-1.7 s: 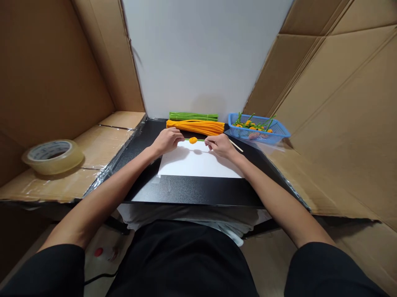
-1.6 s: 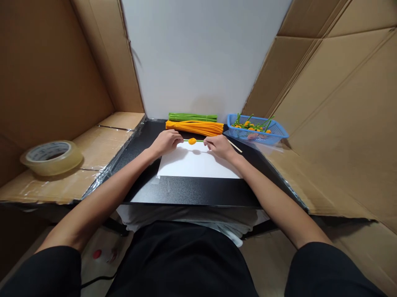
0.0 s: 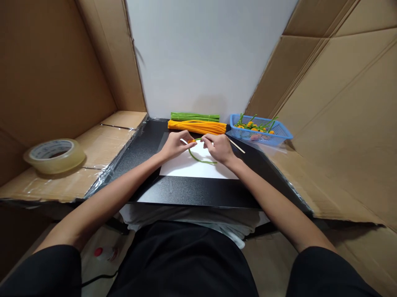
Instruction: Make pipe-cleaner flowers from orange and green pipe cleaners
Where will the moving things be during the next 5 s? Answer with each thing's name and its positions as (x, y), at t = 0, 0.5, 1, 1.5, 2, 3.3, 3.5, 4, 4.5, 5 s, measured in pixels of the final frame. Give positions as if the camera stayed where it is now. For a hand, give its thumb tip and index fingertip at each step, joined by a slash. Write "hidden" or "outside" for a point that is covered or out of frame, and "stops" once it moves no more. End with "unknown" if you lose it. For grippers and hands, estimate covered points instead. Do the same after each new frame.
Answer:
orange pipe-cleaner flower with green stem: (192, 143) (196, 142) (197, 138) (200, 140) (202, 140) (202, 144) stops
left hand: (196, 143)/(192, 143) (196, 138)/(196, 137) (197, 140)/(196, 134) (201, 143)/(197, 140) (201, 143)/(199, 145) (201, 143)/(199, 141) (201, 142)/(199, 141) (201, 146)/(199, 143) stops
right hand: (203, 139)/(201, 145) (206, 138)/(201, 140) (206, 139)/(203, 139) (199, 141)/(200, 140) (201, 142)/(205, 142) (200, 142)/(202, 139) (200, 144)/(201, 140) (201, 147)/(202, 141) (200, 147)/(203, 141) (199, 143)/(203, 140)

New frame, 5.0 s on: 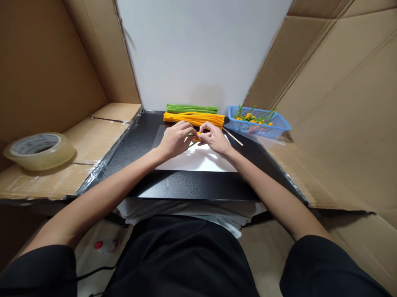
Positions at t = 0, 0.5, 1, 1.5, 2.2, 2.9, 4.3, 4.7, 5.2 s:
orange pipe-cleaner flower with green stem: (198, 137) (200, 134) (198, 136) (198, 137) (199, 133) (213, 123) (194, 136) (192, 139) (186, 138)
left hand: (195, 135)/(196, 137) (195, 134)/(196, 134) (195, 135)/(195, 137) (194, 136)/(195, 137) (194, 133)/(193, 136) (198, 138)/(197, 139) (199, 135)/(196, 133) (197, 135)/(193, 134) (191, 119)/(190, 136)
right hand: (196, 136)/(201, 132) (197, 134)/(198, 129) (195, 134)/(194, 133) (195, 133)/(194, 133) (197, 127)/(198, 130) (213, 118)/(213, 120) (199, 138)/(197, 140) (194, 141)/(195, 145) (192, 139)/(189, 141)

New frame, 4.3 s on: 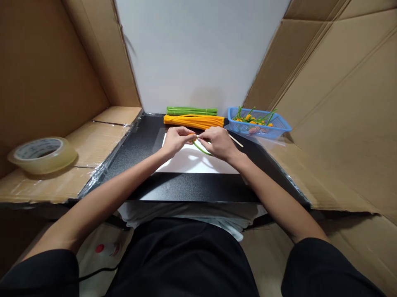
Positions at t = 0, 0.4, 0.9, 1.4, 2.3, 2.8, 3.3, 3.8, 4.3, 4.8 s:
orange pipe-cleaner flower with green stem: (194, 138) (192, 141) (185, 140) (182, 143) (182, 143) (182, 143) (182, 143) (185, 140) (191, 133) (191, 133)
left hand: (198, 137)/(195, 135) (196, 138)/(193, 136) (190, 122)/(189, 138) (192, 121)/(186, 141) (188, 119)/(183, 141) (188, 120)/(182, 142) (191, 121)/(183, 141) (189, 121)/(187, 137) (196, 130)/(195, 135) (195, 132)/(195, 136)
right hand: (198, 140)/(196, 142) (193, 143)/(195, 147) (192, 141)/(189, 143) (189, 143)/(188, 144) (187, 144)/(184, 147) (186, 145)/(185, 149) (187, 147)/(184, 148) (190, 143)/(189, 147) (195, 136)/(193, 140) (196, 138)/(195, 135)

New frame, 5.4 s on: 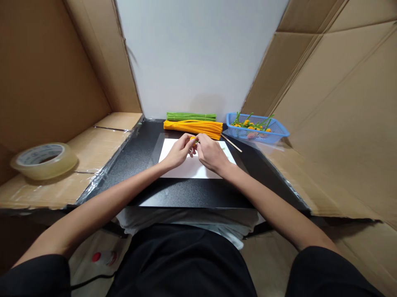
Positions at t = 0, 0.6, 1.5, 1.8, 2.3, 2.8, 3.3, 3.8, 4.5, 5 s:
orange pipe-cleaner flower with green stem: (193, 138) (195, 140) (194, 141) (191, 142) (185, 140) (192, 142) (194, 143) (192, 144) (191, 140) (194, 141)
left hand: (197, 138)/(196, 142) (198, 141)/(200, 144) (197, 144)/(197, 147) (194, 143)/(194, 142) (190, 141)/(189, 143) (200, 145)/(195, 143) (201, 147)/(194, 143) (198, 145)/(190, 142) (198, 141)/(191, 139) (200, 145)/(195, 141)
right hand: (198, 144)/(194, 144) (196, 145)/(194, 151) (196, 146)/(196, 150) (200, 143)/(198, 140) (210, 134)/(207, 120) (195, 141)/(195, 140) (198, 137)/(207, 130) (198, 140)/(190, 136) (198, 139)/(194, 141) (197, 143)/(196, 149)

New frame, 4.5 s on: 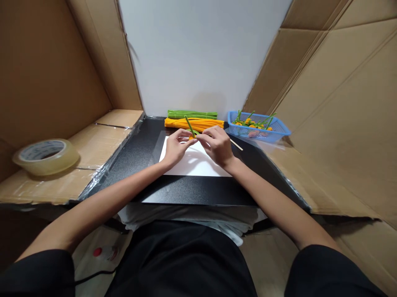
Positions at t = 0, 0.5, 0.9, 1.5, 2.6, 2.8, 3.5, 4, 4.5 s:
orange pipe-cleaner flower with green stem: (192, 138) (195, 139) (193, 138) (193, 142) (194, 146) (194, 147) stops
left hand: (199, 139)/(192, 136) (201, 142)/(196, 139) (200, 143)/(193, 134) (200, 145)/(193, 140) (193, 151)/(192, 151) stops
right hand: (199, 137)/(196, 139) (199, 141)/(197, 146) (198, 142)/(196, 147) (197, 143)/(195, 144) (194, 148)/(195, 148) stops

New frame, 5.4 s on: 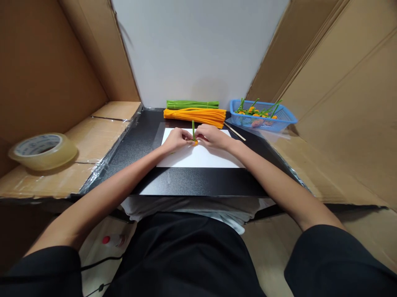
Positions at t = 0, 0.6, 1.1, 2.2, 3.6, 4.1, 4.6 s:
orange pipe-cleaner flower with green stem: (195, 141) (195, 142) (196, 141) (196, 133) (199, 130) (196, 133) (194, 130)
left hand: (195, 143)/(194, 142) (195, 142)/(194, 141) (198, 143)/(194, 144) (199, 136)/(192, 134) (193, 131)/(194, 129) (194, 137)/(194, 138) (196, 131)/(191, 131)
right hand: (198, 138)/(197, 141) (198, 138)/(197, 141) (196, 142)/(203, 141) (197, 135)/(204, 139) (197, 129)/(199, 127) (195, 130)/(196, 128) (193, 134)/(195, 127)

